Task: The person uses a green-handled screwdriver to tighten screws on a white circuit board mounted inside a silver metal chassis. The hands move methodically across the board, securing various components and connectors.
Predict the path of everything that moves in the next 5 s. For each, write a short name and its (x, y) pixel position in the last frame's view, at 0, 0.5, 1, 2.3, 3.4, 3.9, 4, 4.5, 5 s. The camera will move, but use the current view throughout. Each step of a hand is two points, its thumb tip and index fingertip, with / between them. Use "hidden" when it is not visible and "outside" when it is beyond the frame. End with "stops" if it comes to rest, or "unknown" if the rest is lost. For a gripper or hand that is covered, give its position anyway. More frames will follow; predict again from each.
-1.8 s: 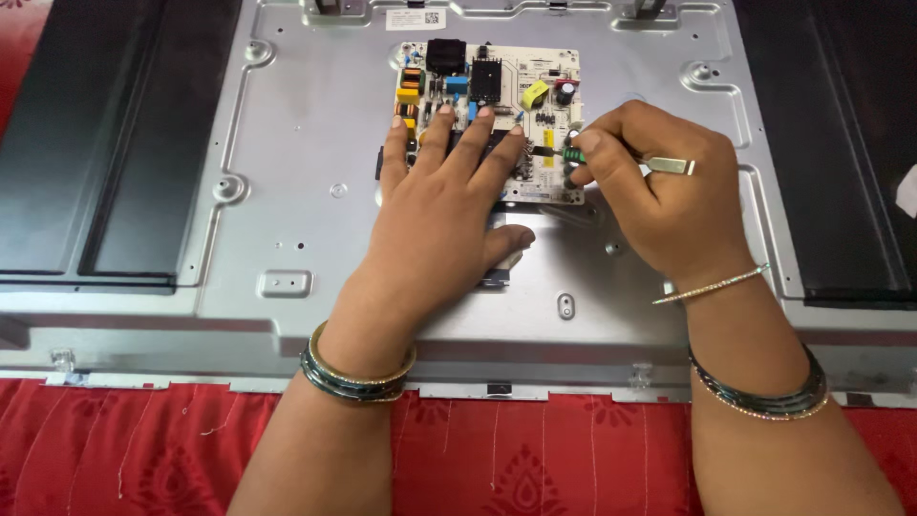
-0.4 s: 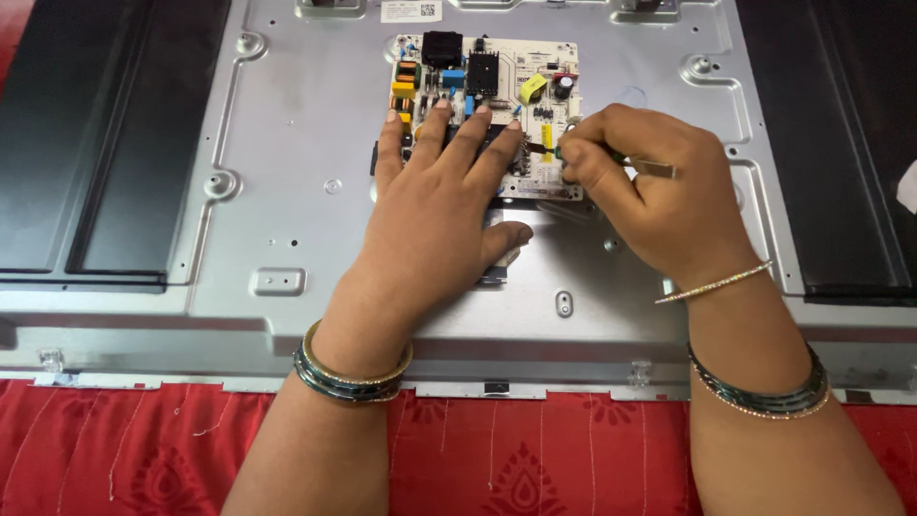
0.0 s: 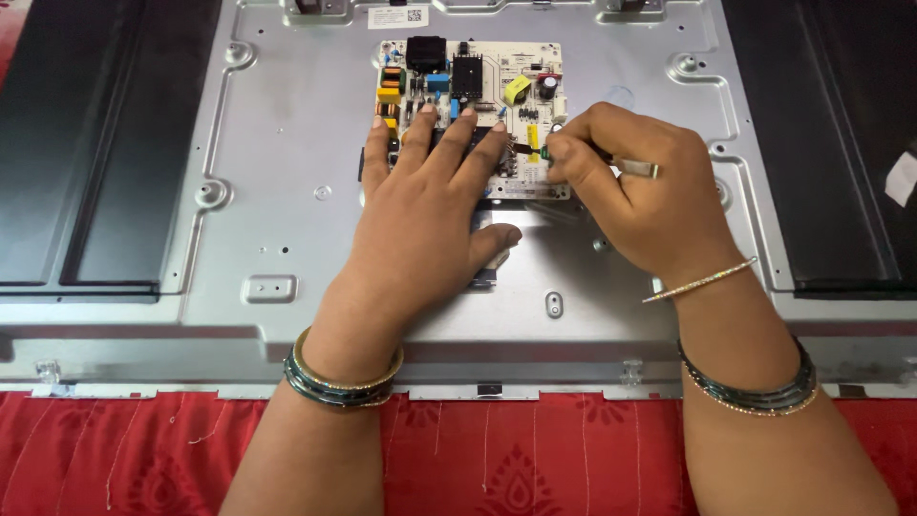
green-handled metal screwdriver tool: (587, 159) (588, 157) (572, 175) (581, 163) (580, 152) (582, 150) (586, 146) (583, 149) (573, 152)
right hand: (556, 146)/(560, 157) (572, 153)/(563, 148) (540, 175)/(545, 164) (560, 167)/(554, 150) (559, 159)/(559, 140) (558, 156)/(553, 134) (560, 149)/(554, 126) (559, 154)/(558, 137) (550, 159)/(548, 136)

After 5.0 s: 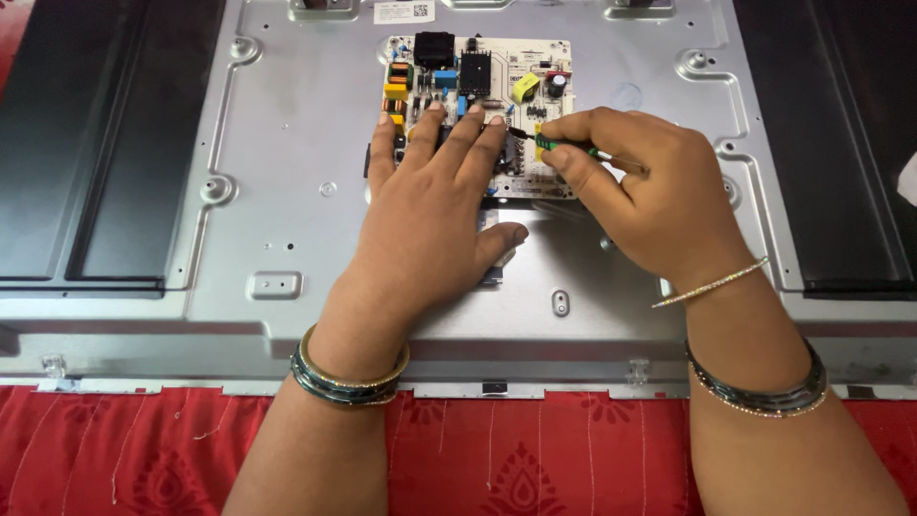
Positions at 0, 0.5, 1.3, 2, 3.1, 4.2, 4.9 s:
green-handled metal screwdriver tool: (579, 151) (583, 150) (584, 145) (587, 148) (596, 143) (611, 153) (610, 157)
right hand: (555, 157)/(553, 134) (557, 150)/(561, 131) (562, 149)/(562, 131) (567, 147)/(563, 133) (573, 142)/(569, 132) (591, 144)/(575, 149) (592, 153)/(573, 158)

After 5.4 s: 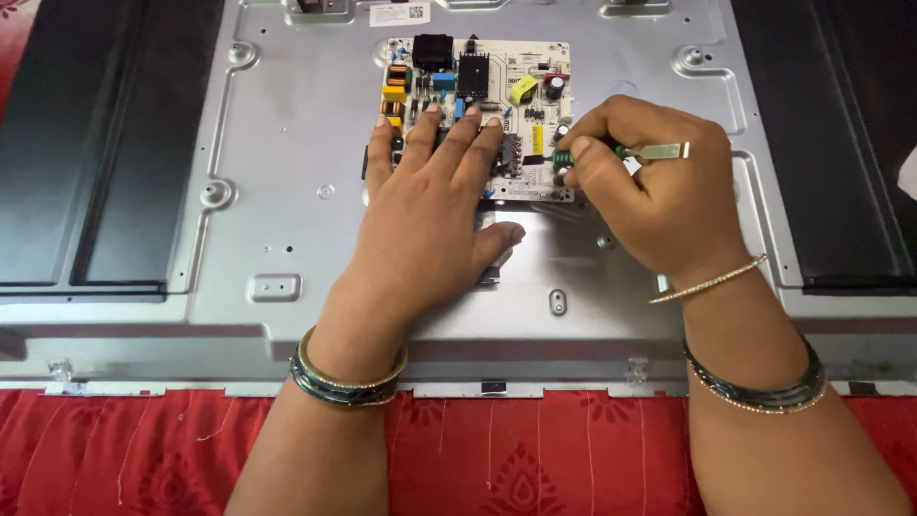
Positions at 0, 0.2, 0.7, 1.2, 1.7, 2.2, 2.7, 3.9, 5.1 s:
right hand: (590, 145)/(571, 151) (581, 147)/(565, 154) (593, 133)/(573, 140) (584, 144)/(565, 146) (584, 135)/(571, 138) (582, 132)/(572, 136) (574, 141)/(566, 142) (575, 136)/(564, 133) (565, 147)/(560, 138)

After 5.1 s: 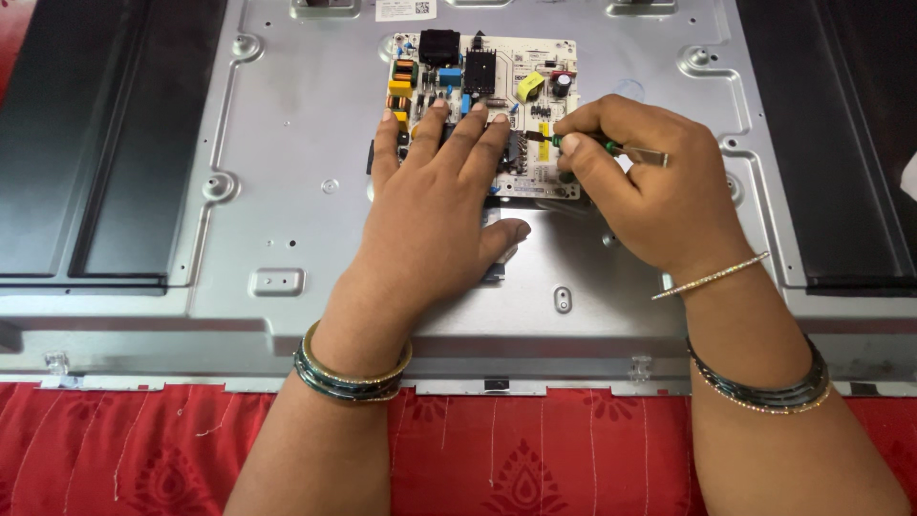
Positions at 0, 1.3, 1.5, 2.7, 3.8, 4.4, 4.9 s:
green-handled metal screwdriver tool: (598, 146) (598, 148) (597, 148) (599, 149) (598, 149) (595, 149) (633, 114)
right hand: (572, 146)/(566, 137) (572, 147)/(565, 137) (572, 148)/(565, 136) (570, 148)/(563, 138) (570, 148)/(566, 135) (577, 153)/(564, 135) (637, 97)/(624, 105)

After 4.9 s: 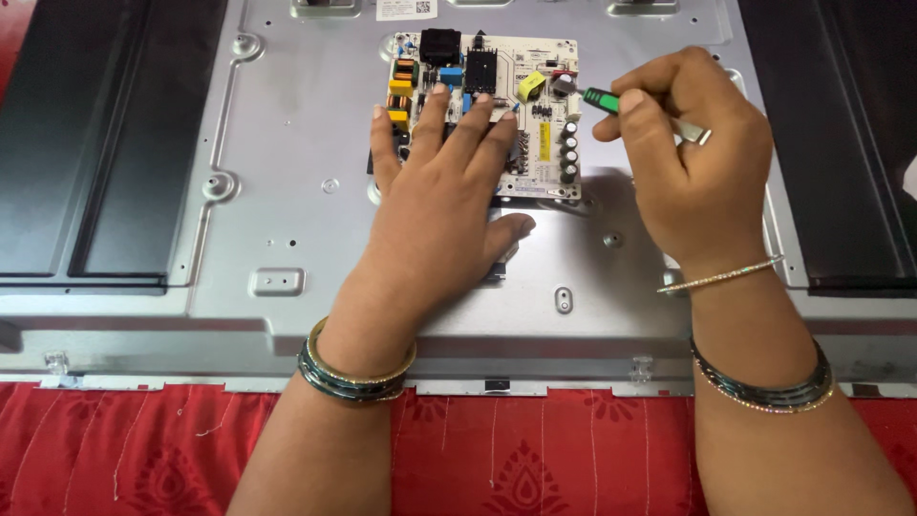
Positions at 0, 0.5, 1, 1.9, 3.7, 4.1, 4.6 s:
green-handled metal screwdriver tool: (636, 112) (623, 119) (613, 131) (612, 129) (608, 130) (601, 132) (613, 126)
right hand: (640, 95)/(627, 103) (626, 108)/(621, 120) (612, 112)/(613, 123) (615, 110)/(614, 130) (602, 108)/(593, 121) (600, 114)/(587, 122) (605, 106)/(593, 117)

